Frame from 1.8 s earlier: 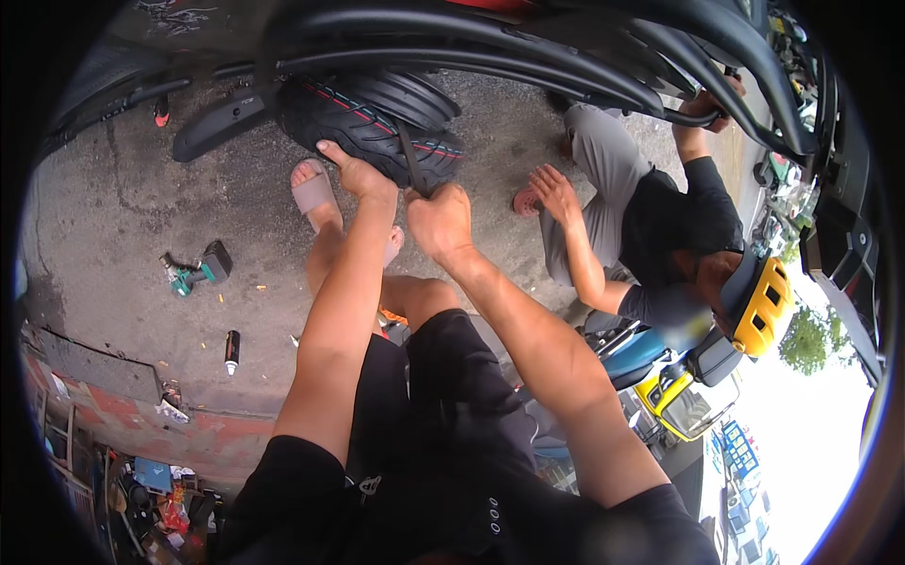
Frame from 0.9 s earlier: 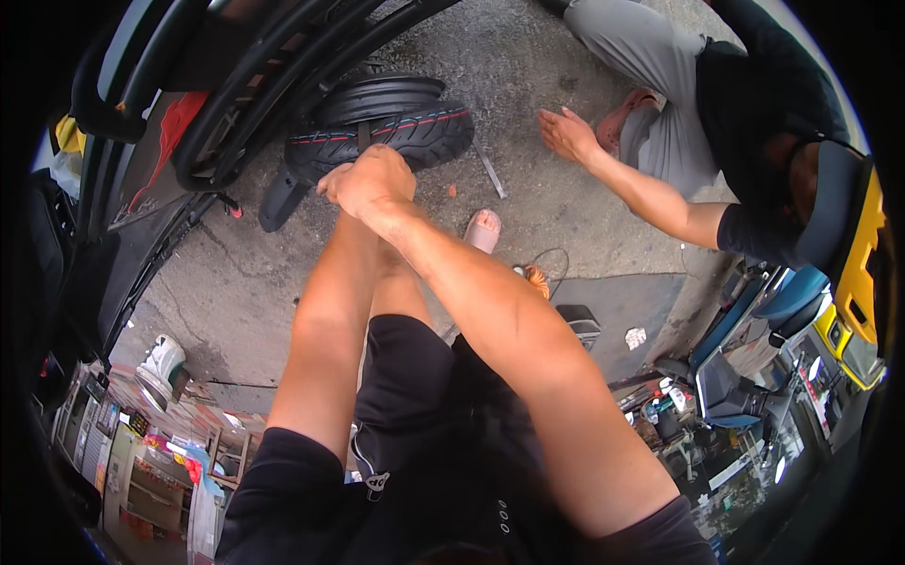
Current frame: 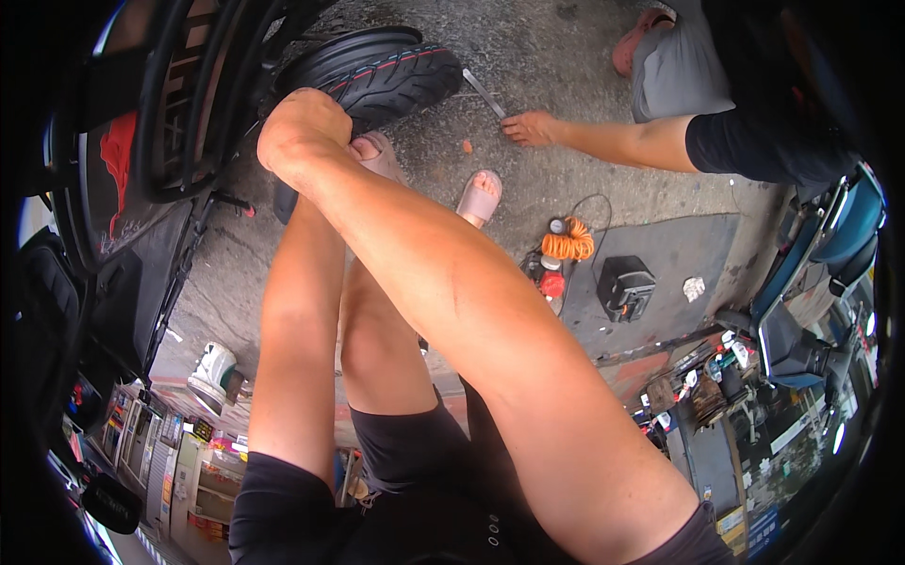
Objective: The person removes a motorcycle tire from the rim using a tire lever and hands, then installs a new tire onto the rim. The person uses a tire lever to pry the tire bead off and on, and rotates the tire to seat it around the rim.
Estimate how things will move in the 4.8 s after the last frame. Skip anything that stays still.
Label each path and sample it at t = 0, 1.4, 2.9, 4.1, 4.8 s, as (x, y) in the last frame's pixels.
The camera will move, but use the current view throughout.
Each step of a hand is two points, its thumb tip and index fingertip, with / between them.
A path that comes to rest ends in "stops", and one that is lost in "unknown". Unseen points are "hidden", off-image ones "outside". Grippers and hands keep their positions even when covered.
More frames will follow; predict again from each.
black tire with red and blue stripes: (389, 85) (374, 80) (355, 111) stops
silver steel tire lever: (485, 95) (485, 95) (492, 183) (370, 62) (347, 106)
left hand: (284, 141)/(324, 129) (315, 57)/(306, 85) (316, 146)/(317, 161) (357, 158)/(318, 147) (343, 155)/(319, 145)
right hand: (283, 142)/(288, 127) (306, 110)/(295, 128) (511, 208)/(506, 213) (398, 71)/(385, 52) (366, 125)/(365, 104)

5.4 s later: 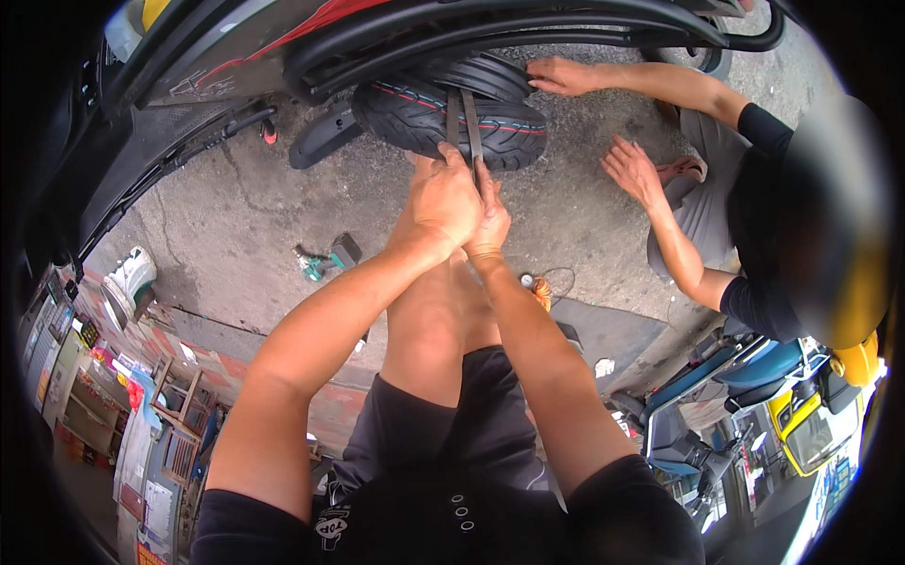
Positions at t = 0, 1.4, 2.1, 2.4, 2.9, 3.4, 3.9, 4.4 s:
dark steel tire lever: (452, 127) (448, 134) (444, 127) (446, 129) (444, 133) (438, 95) (432, 98) (425, 113)
silver steel tire lever: (474, 133) (480, 135) (502, 120) (498, 131) (485, 137) (495, 136) (495, 134) (508, 122)
left hand: (470, 179)/(436, 140) (455, 182)/(431, 151) (443, 175)/(424, 145) (449, 181)/(429, 146) (449, 172)/(428, 142) (422, 119)/(427, 105) (419, 125)/(410, 102) (411, 161)/(408, 129)
right hand: (457, 190)/(480, 156) (465, 184)/(479, 155) (511, 139)/(507, 121) (491, 167)/(496, 146) (463, 174)/(475, 150) (468, 167)/(479, 144) (470, 167)/(479, 146) (502, 148)/(505, 129)

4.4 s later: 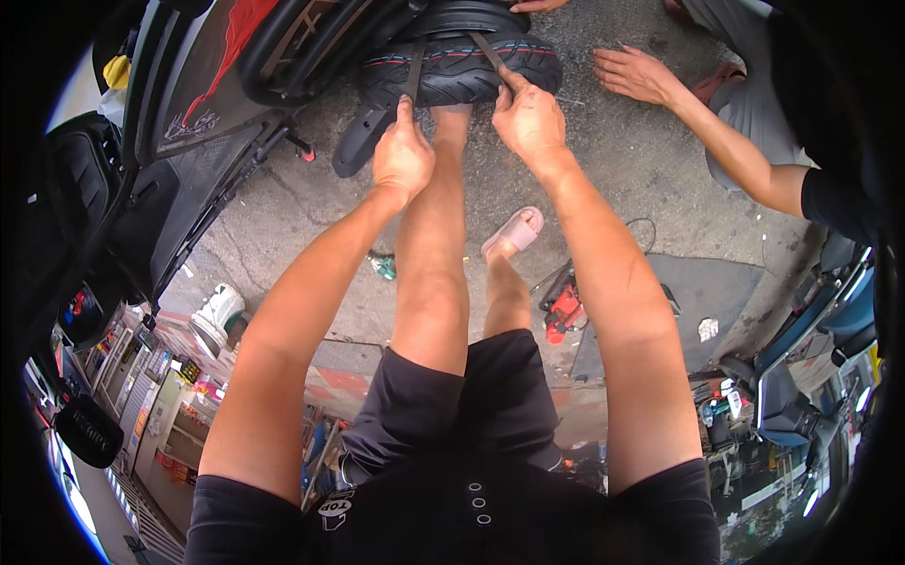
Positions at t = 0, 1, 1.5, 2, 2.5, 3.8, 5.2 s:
silver steel tire lever: (492, 58) (504, 63) (493, 72) (509, 39) (481, 7) (516, 44) (523, 40)
right hand: (502, 87)/(501, 69) (522, 105)/(522, 87) (496, 120)/(499, 98) (532, 55)/(525, 41) (506, 10)/(503, 8) (536, 66)/(532, 55) (545, 54)/(539, 41)

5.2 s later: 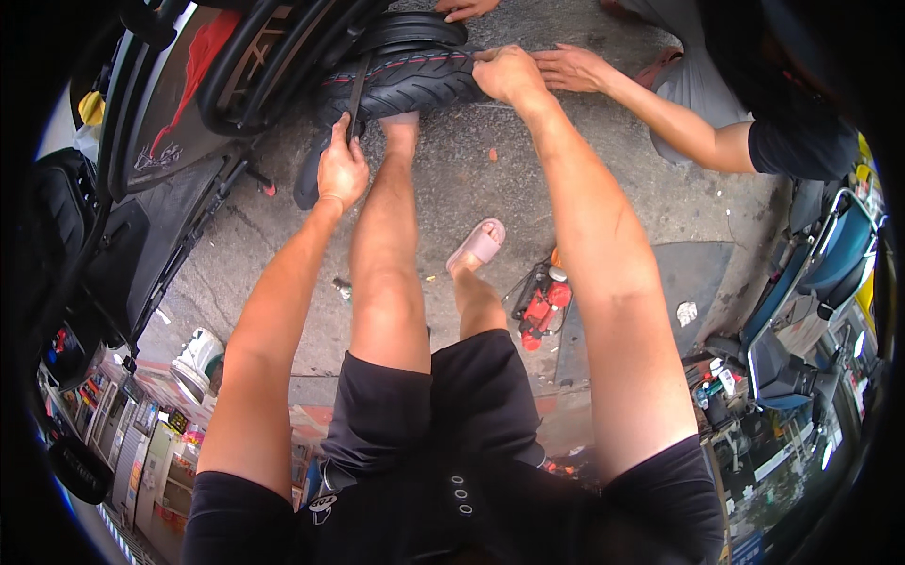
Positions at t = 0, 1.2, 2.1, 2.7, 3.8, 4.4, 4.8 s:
silver steel tire lever: (458, 54) (464, 55) (459, 68) (470, 44) (485, 45) (478, 74) (492, 78)
left hand: (353, 138)/(344, 112) (349, 133)/(342, 108) (356, 139)/(348, 116) (354, 138)/(345, 114) (346, 137)/(340, 112) (337, 146)/(333, 119) (341, 136)/(337, 113)
right hand: (479, 64)/(474, 52) (473, 76)/(471, 65) (476, 101)/(480, 87) (502, 50)/(507, 51) (509, 48)/(521, 58) (481, 104)/(483, 93) (492, 97)/(494, 88)

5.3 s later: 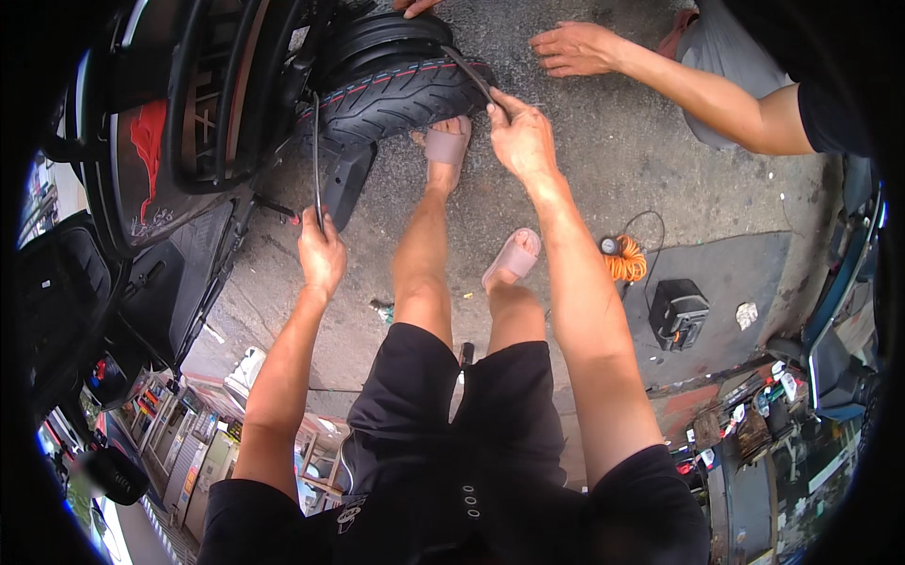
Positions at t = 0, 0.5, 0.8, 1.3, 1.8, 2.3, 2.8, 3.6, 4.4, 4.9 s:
black tire with red and blue stripes: (403, 97) (403, 97) (403, 97) (416, 87) (402, 129) (405, 138) (403, 157) (488, 254) (501, 156) (461, 122)
dark steel tire lever: (318, 167) (518, 181) (555, 208) (542, 192) stops
silver steel tire lever: (472, 76) (572, 217) (581, 245) (552, 238) stops
black wheel rim: (385, 45) (385, 45) (385, 45) (385, 45) (385, 45) (403, 80) (404, 82) (403, 58) (407, 63) (402, 74)
left hand: (324, 215)/(321, 205) (494, 206)/(483, 201) (529, 233)/(526, 211) (372, 140)/(347, 68) (367, 167)/(359, 108) (379, 92)/(381, 35) (365, 95)/(357, 48) (382, 79)/(348, 41) (372, 89)/(343, 49) (365, 103)/(338, 58)
right hand: (495, 104)/(496, 90) (567, 236)/(567, 243) (586, 272)/(591, 272) (452, 164)/(460, 150) (399, 156)/(377, 106) (405, 153)/(385, 111) (404, 183)/(394, 141) (500, 326)/(551, 268) (469, 167)/(535, 205) (420, 124)/(471, 175)

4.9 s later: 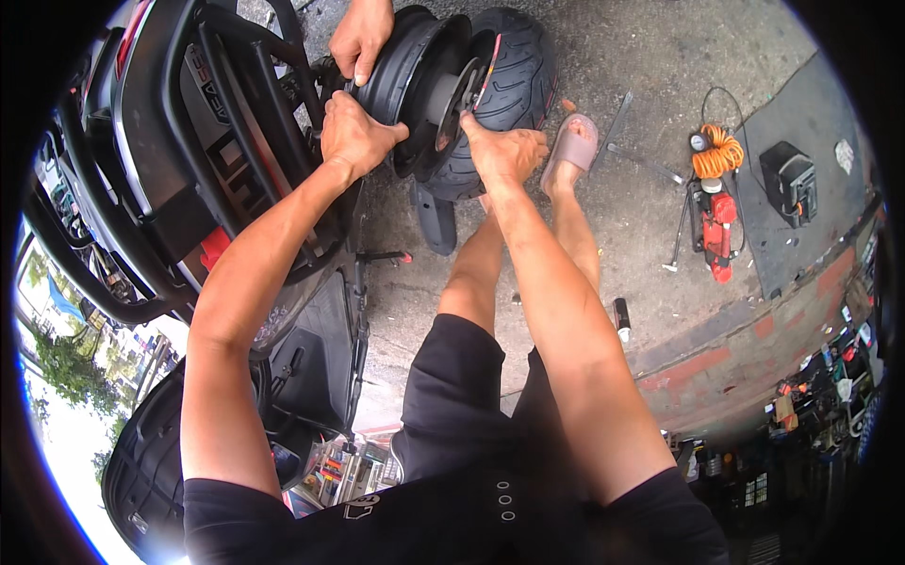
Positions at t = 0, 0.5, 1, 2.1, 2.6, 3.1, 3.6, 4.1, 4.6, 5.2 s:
black tire with red and blue stripes: (498, 99) (496, 103) (491, 101) (466, 94) (467, 94) (458, 117) stops
dark steel tire lever: (615, 124) (615, 124) (615, 124) (615, 124) (615, 124) (615, 124) (617, 125) (601, 126) (605, 128) (637, 204)
black wheel rim: (414, 89) (429, 89) (437, 92) (423, 92) (427, 90) (399, 99) (355, 78) (379, 96) (383, 114) (402, 102)
left hand: (401, 131)/(351, 109) (417, 125)/(369, 97) (431, 123)/(379, 94) (437, 74)/(402, 63) (429, 68)/(392, 59) (404, 66)/(368, 54) (365, 61)/(346, 56) (385, 63)/(354, 53) (387, 61)/(356, 53) (396, 64)/(358, 53)
right hand: (463, 121)/(537, 141) (461, 121)/(535, 136) (470, 116)/(546, 130) (448, 97)/(529, 117) (437, 103)/(523, 117) (608, 172)/(605, 181) (603, 136)/(617, 141) (604, 152)/(608, 156) (598, 131)/(612, 137) (634, 212)/(637, 215)

